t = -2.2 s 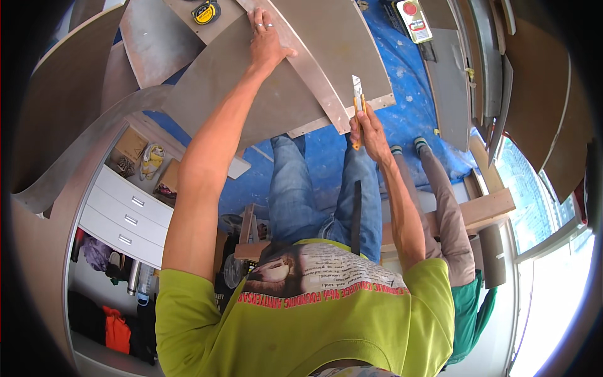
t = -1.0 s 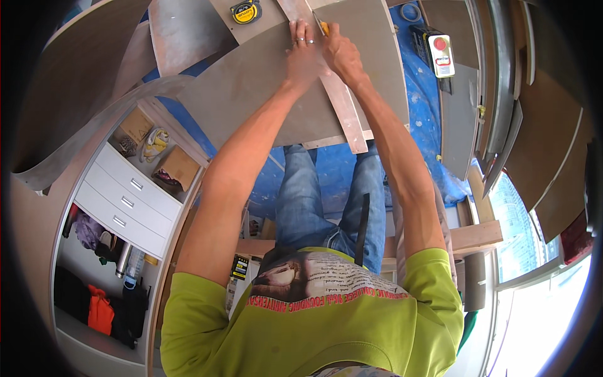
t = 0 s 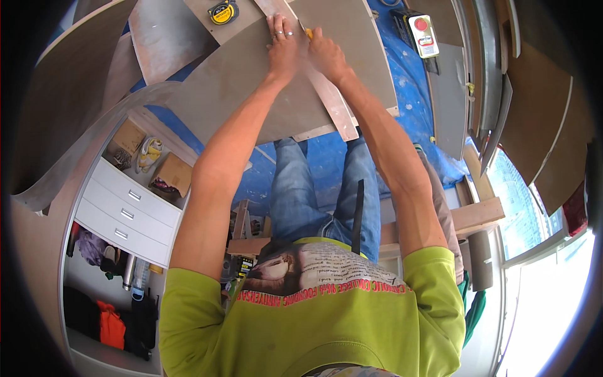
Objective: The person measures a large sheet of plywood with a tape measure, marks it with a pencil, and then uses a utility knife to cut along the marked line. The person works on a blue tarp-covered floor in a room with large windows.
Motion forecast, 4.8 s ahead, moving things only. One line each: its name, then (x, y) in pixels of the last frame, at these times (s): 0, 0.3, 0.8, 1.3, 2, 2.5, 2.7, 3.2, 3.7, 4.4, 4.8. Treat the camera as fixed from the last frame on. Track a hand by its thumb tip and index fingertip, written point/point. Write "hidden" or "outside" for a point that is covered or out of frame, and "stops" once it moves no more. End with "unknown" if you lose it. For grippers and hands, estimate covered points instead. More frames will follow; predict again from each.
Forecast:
yellow utility knife: (309, 34) (336, 76) (345, 68) (334, 61) (300, 19) (296, 18) (300, 22) (313, 45) (333, 81) (353, 122) (357, 131)
left hand: (300, 50)/(284, 18) (310, 60)/(284, 19) (308, 59)/(282, 18) (308, 59)/(281, 18) (309, 58)/(283, 17) (310, 56)/(284, 16) (310, 54)/(284, 17) (297, 45)/(283, 18) (310, 60)/(283, 19) stops
right hand: (314, 47)/(318, 39) (339, 83)/(344, 76) (342, 70)/(335, 67) (328, 68)/(328, 58) (301, 33)/(306, 20) (300, 32)/(304, 22) (302, 37)/(307, 27) (317, 57)/(319, 46) (337, 96)/(338, 82) (357, 135)/(356, 121) (359, 141)/(360, 131)

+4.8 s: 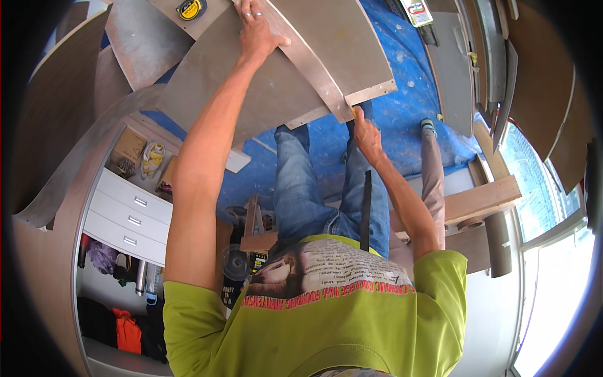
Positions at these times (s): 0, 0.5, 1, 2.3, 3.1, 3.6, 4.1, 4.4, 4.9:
yellow utility knife: (354, 111) (332, 61) outside outside (303, 37) (330, 73) (346, 99) (352, 108) (359, 116)
left hand: (289, 40)/(248, 3) (288, 40)/(252, 2) (287, 33)/(257, 0) (286, 22)/outside (291, 38)/(253, 2) stops
right hand: (358, 121)/(357, 110) (333, 72)/(336, 58) (278, 7)/outside (270, 8)/(277, 4) (310, 49)/(310, 40) (336, 83)/(334, 73) (350, 108)/(350, 97) (356, 118)/(356, 107) (361, 123)/(363, 111)

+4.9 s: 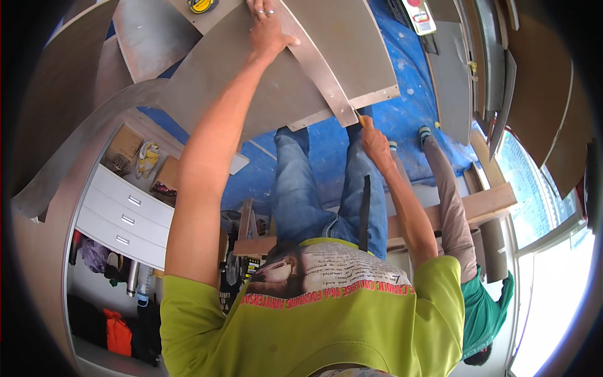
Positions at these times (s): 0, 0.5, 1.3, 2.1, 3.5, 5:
yellow utility knife: (362, 121) (293, 7) outside (301, 24) (350, 109) (349, 66)
left hand: (299, 40)/(262, 0) (294, 36)/outside (301, 41)/(270, 0) (282, 25)/(268, 2) (297, 40)/(264, 1) (292, 41)/(264, 2)
right hand: (364, 128)/(365, 116) (295, 18)/(299, 9) (282, 8)/outside (306, 36)/(307, 26) (356, 120)/(354, 107) (349, 77)/(351, 64)

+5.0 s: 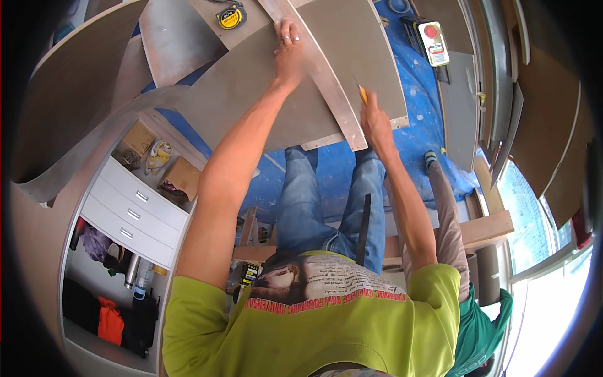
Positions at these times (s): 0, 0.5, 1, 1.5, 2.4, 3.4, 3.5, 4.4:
yellow utility knife: (364, 96) (312, 24) (312, 24) (302, 21) (322, 49) (350, 102) (352, 109) (363, 135)
right hand: (363, 107)/(366, 94) (312, 32)/(317, 24) (313, 32)/(316, 25) (299, 29)/(308, 23) (325, 62)/(329, 55) (353, 116)/(355, 105) (356, 122)/(357, 111) (367, 148)/(367, 139)

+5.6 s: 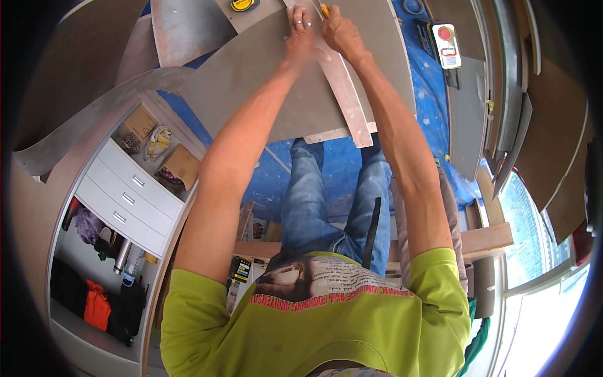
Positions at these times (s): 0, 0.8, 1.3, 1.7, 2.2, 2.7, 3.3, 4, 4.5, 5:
yellow utility knife: (325, 11) (319, 9) (332, 38) (354, 81) (379, 61) outside (416, 36) (425, 44) (446, 58) (392, 44)
long pale straightedge strip: (328, 55) (326, 54) (327, 56) (326, 46) (331, 17) outside outside stops
large gray-brown thin plywood sheet: (301, 73) (301, 73) (301, 73) (301, 73) (301, 73) (302, 73) (309, 79) (321, 83) stops
left hand: (328, 58)/(305, 11) (330, 37)/(318, 7) (317, 43)/(306, 12) (327, 56)/(305, 11) (309, 44)/(293, 21) (306, 35)/(293, 15) (316, 23)/(305, 5) (359, 29)/(359, 25) (365, 25)/(358, 17) (367, 24)/(363, 19)
right hand: (326, 20)/(332, 14) (316, 21)/(320, 11) (333, 54)/(339, 44) (341, 90)/(357, 77) (367, 80)/(386, 63) outside (407, 38)/(413, 34) (416, 48)/(413, 47) (433, 65)/(436, 56) (388, 57)/(391, 44)

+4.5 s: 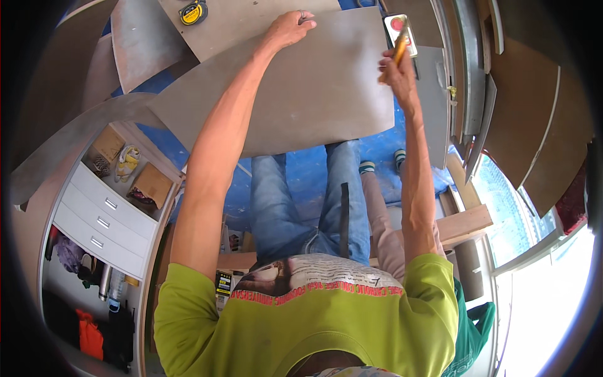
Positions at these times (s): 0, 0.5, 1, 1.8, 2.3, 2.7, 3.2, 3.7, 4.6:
yellow utility knife: (400, 48) (343, 40) (340, 37) stops
left hand: (315, 24)/(309, 17) (318, 23)/(314, 18) (320, 22)/(318, 18) stops
right hand: (386, 57)/(390, 47) (340, 53)/(342, 41) (342, 51)/(345, 38) (340, 52)/(344, 40) (340, 53)/(343, 40) (341, 53)/(344, 39) (341, 53)/(346, 39) (339, 52)/(343, 39) (337, 53)/(342, 39)

